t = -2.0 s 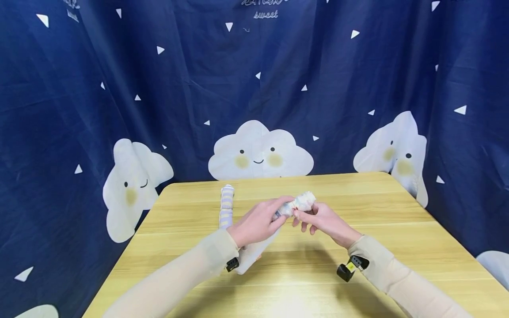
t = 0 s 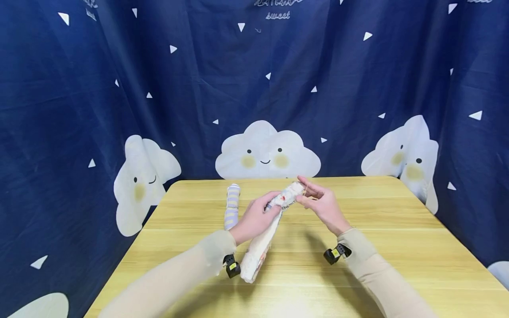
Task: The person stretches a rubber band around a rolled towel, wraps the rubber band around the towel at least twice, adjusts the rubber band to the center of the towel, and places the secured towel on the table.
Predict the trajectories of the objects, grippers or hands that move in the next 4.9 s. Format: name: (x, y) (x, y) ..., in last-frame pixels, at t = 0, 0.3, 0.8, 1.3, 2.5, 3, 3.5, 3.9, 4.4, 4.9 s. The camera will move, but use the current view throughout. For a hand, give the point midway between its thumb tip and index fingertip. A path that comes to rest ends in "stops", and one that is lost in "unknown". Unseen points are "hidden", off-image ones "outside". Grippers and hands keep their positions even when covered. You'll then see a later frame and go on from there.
rolled white towel with cartoon print: (270, 231) (273, 232) (280, 215) (277, 208) (284, 226) (286, 228) (286, 233) (283, 234) (279, 237) (279, 238)
thin rubber band: (304, 191) (297, 196) (291, 206) (291, 204) hidden hidden hidden hidden (291, 217) (291, 216)
left hand: (282, 200) (288, 205) (286, 212) (283, 208) (299, 218) (295, 225) (291, 232) (289, 232) (284, 224) (294, 220)
right hand: (296, 187) (292, 194) (287, 208) (285, 208) (299, 203) (299, 207) (300, 209) (301, 208) (296, 204) (296, 204)

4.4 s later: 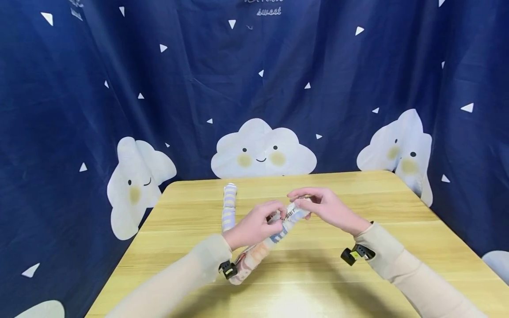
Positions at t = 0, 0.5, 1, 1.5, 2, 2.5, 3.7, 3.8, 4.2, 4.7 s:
rolled white towel with cartoon print: (275, 236) (275, 237) (282, 223) (293, 221) (293, 223) (284, 226) (284, 228) (284, 229) (283, 227) (288, 231)
thin rubber band: (287, 216) (287, 214) (294, 211) (299, 210) (296, 213) (294, 216) (294, 219) (294, 221) (294, 219) hidden
left hand: (280, 223) (290, 218) (294, 218) (296, 221) (291, 232) (291, 227) (295, 224) (294, 226) (291, 226) (303, 224)

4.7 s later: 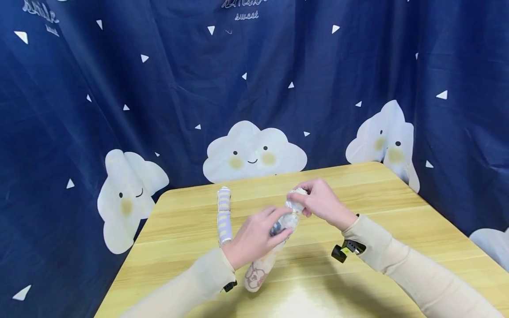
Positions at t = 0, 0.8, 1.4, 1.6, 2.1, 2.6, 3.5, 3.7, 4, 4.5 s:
left hand: (291, 221) (289, 222) (282, 233) (278, 234) (282, 225) (278, 219) (285, 221) (283, 226) (280, 233) (281, 230)

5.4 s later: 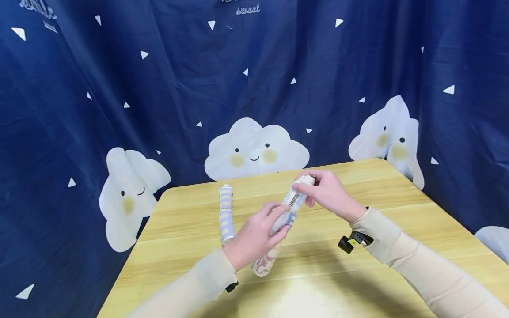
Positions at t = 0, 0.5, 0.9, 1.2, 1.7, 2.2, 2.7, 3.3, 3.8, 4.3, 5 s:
left hand: (289, 218) (287, 217) (282, 223) (284, 230) (279, 223) (286, 219) (285, 217) (281, 225) (286, 218) (284, 232) (281, 228)

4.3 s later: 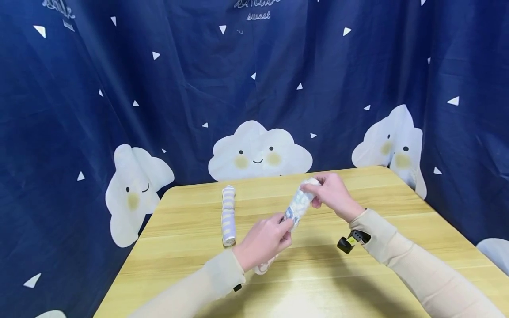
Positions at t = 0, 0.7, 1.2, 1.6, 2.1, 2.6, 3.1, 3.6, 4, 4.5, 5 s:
rolled white towel with cartoon print: (289, 219) (284, 226) (285, 224) (288, 221) (288, 214) (287, 213) (285, 218) (285, 223) (285, 225) stops
thin rubber band: hidden (284, 224) (285, 223) hidden hidden hidden (289, 213) (291, 217) (286, 221) (284, 223) (283, 225)
left hand: (287, 233) (284, 229) (289, 225) (292, 223) (290, 217) (288, 217) (288, 219) (290, 224) (286, 229) (279, 236) (279, 229)

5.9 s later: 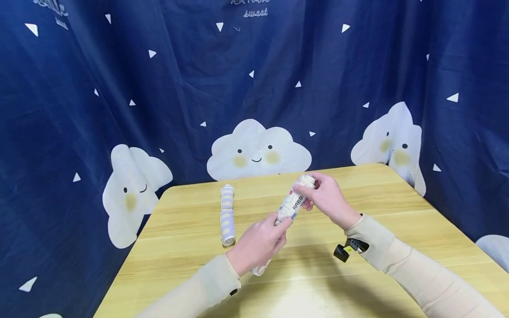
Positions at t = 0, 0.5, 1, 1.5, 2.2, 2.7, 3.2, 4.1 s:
rolled white towel with cartoon print: (282, 221) (283, 220) (283, 226) (286, 222) (283, 223) (277, 220) (276, 217) (272, 205)
thin rubber band: hidden hidden (284, 220) hidden hidden (278, 217) (277, 211) (272, 199)
left hand: (286, 230) (284, 233) (288, 227) (287, 226) (283, 233) (279, 220) (278, 212) (257, 212)
right hand: (294, 186) (297, 185) (297, 185) (298, 184) (296, 187) (289, 188) (278, 202) (271, 193)

